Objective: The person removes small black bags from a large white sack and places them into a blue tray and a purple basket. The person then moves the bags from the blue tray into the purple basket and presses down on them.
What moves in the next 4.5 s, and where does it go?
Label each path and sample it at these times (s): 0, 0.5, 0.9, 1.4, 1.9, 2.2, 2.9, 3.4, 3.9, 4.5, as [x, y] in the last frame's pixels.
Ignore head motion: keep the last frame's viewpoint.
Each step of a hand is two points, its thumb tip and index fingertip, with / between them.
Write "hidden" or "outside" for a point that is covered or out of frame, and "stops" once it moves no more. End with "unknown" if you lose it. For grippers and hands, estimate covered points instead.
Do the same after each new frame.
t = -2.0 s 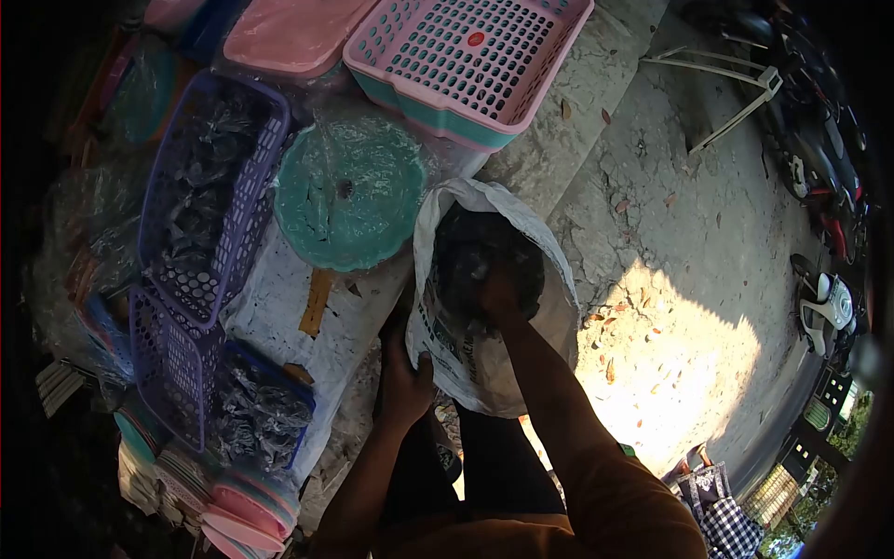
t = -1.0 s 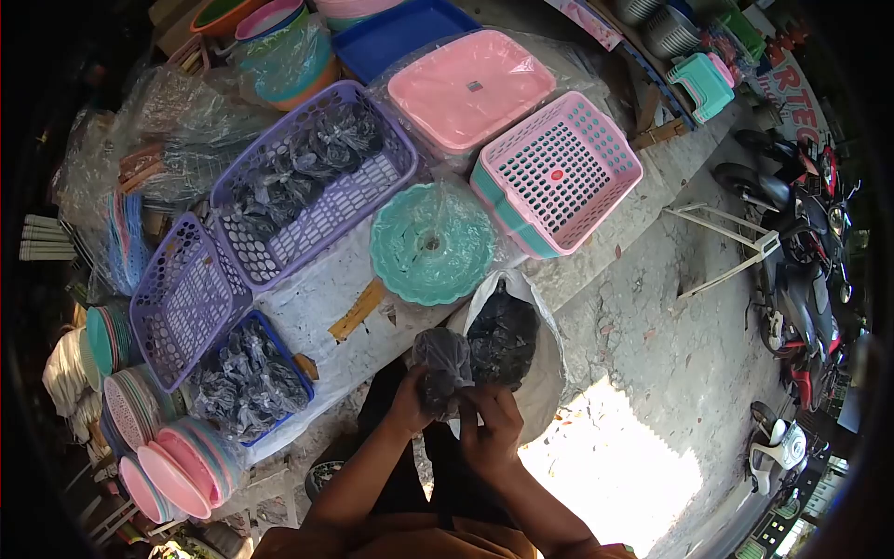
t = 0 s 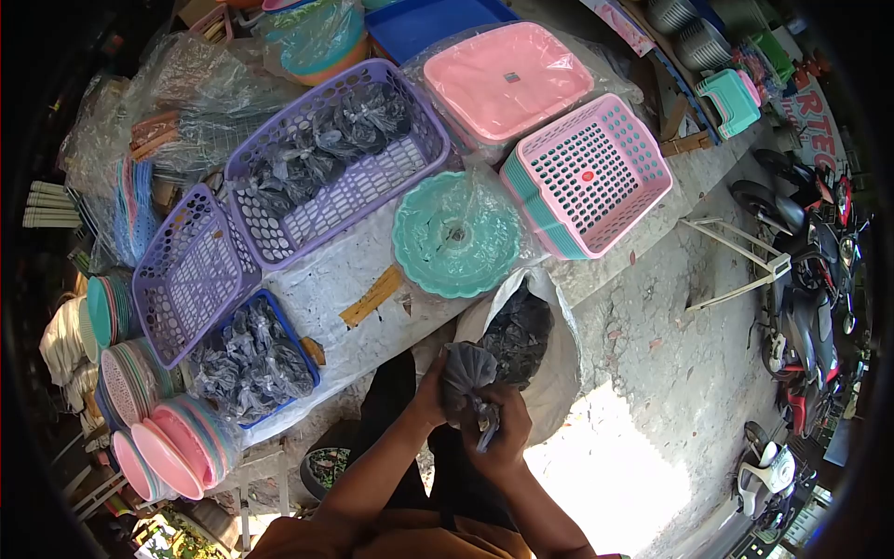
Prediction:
small black bag: [469, 379] [427, 369] [311, 372] [217, 351] [222, 353] [233, 347] hidden hidden hidden hidden
small black bag: hidden hidden hidden hidden hidden hidden hidden hidden [500, 344] [419, 376]
left hand: [435, 348]/[474, 354] [404, 358]/[421, 344] [298, 381]/[314, 367] [227, 390]/[234, 383] [233, 390]/[237, 384] [258, 399]/[249, 392] [466, 382]/[453, 358] [457, 383]/[447, 359] [452, 384]/[437, 360] [378, 348]/[431, 336]
right hand: [466, 407]/[481, 392] [419, 380]/[433, 347] [299, 381]/[303, 349] [215, 359]/[214, 330] [227, 373]/[211, 339] [254, 390]/[248, 365] [509, 356]/[525, 348] [502, 297]/[508, 287] [496, 358]/[507, 337] [422, 416]/[430, 395]

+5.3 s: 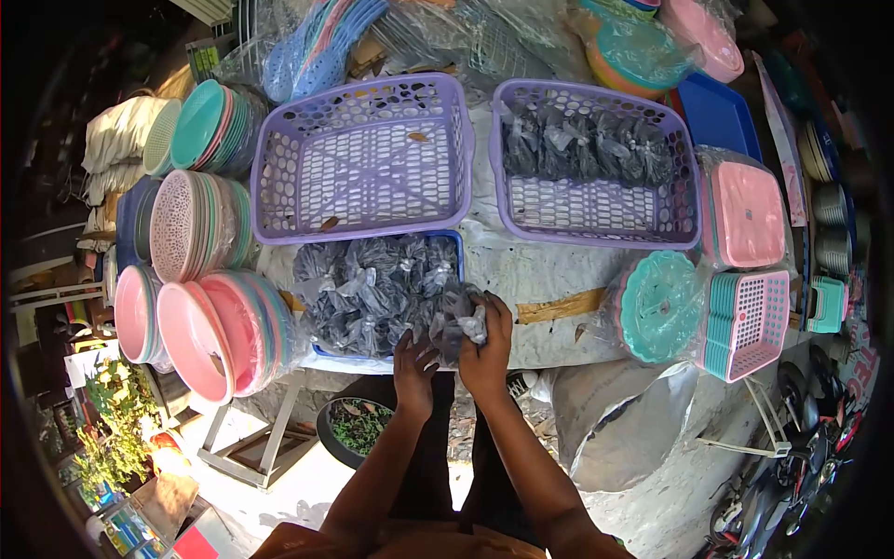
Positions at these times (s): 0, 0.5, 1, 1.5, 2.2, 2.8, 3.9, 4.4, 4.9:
small black bag: [458, 319] [397, 262] [431, 292] hidden hidden hidden hidden hidden hidden
small black bag: hidden hidden hidden hidden hidden [646, 415] [548, 366] [451, 268] [430, 258]
left hand: [412, 348]/[412, 334] [392, 335]/[398, 332] [444, 397]/[438, 409] [587, 428]/[585, 398] [595, 420]/[605, 391] [602, 422]/[601, 398] [524, 358]/[545, 354] [425, 300]/[427, 277] [403, 302]/[398, 282]
right hand: [472, 339]/[478, 299] [382, 276]/[405, 237] [466, 360]/[474, 351] [623, 419]/[634, 418] [635, 392]/[641, 387] [637, 429]/[647, 429] [533, 390]/[573, 355] [456, 280]/[468, 255] [421, 264]/[438, 235]

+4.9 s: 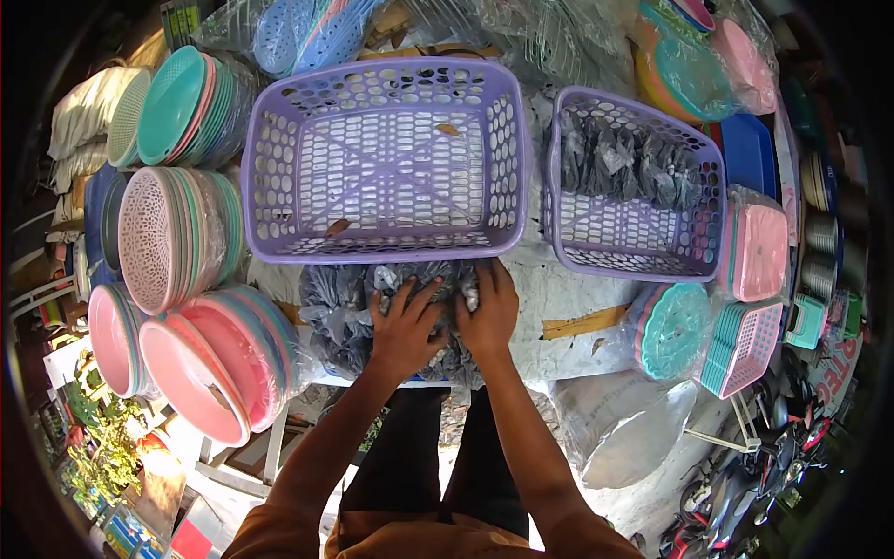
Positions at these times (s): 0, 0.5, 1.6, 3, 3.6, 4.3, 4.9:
small black bag: hidden hidden hidden [667, 432] [643, 276] [568, 194] [609, 226]
left hand: [440, 333]/[434, 310] [449, 319]/[444, 274] [613, 439]/[625, 415] [646, 396]/[663, 403] [577, 334]/[567, 306] [520, 342]/[509, 317] [602, 415]/[600, 397]
right hand: [462, 293]/[484, 262] [443, 299]/[476, 253] [607, 407]/[619, 404] [662, 453]/[685, 441] [649, 287]/[669, 257] [551, 200]/[568, 185] [609, 457]/[612, 467]

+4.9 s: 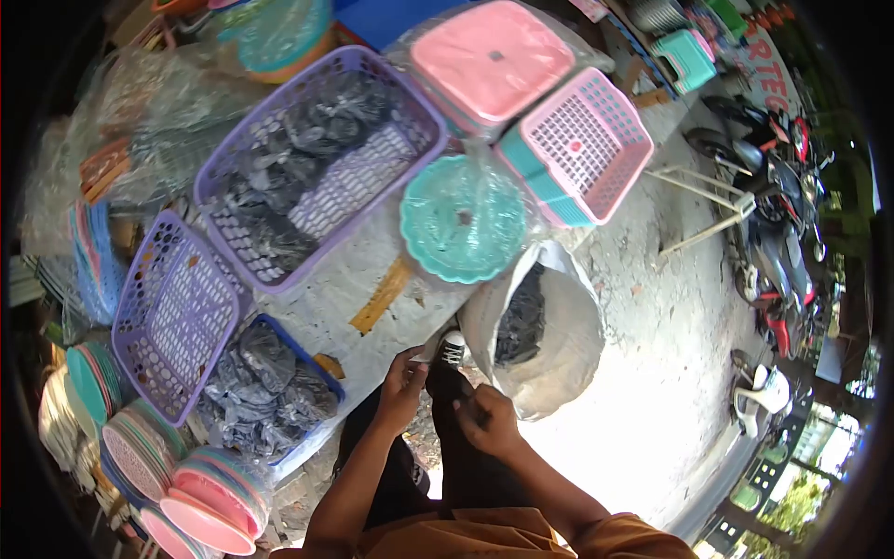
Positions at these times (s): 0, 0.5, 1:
left hand: [426, 367]/[422, 350] [494, 364]/[474, 335] [482, 363]/[472, 332]
right hand: [458, 404]/[473, 411] [510, 331]/[520, 316] [504, 337]/[511, 319]

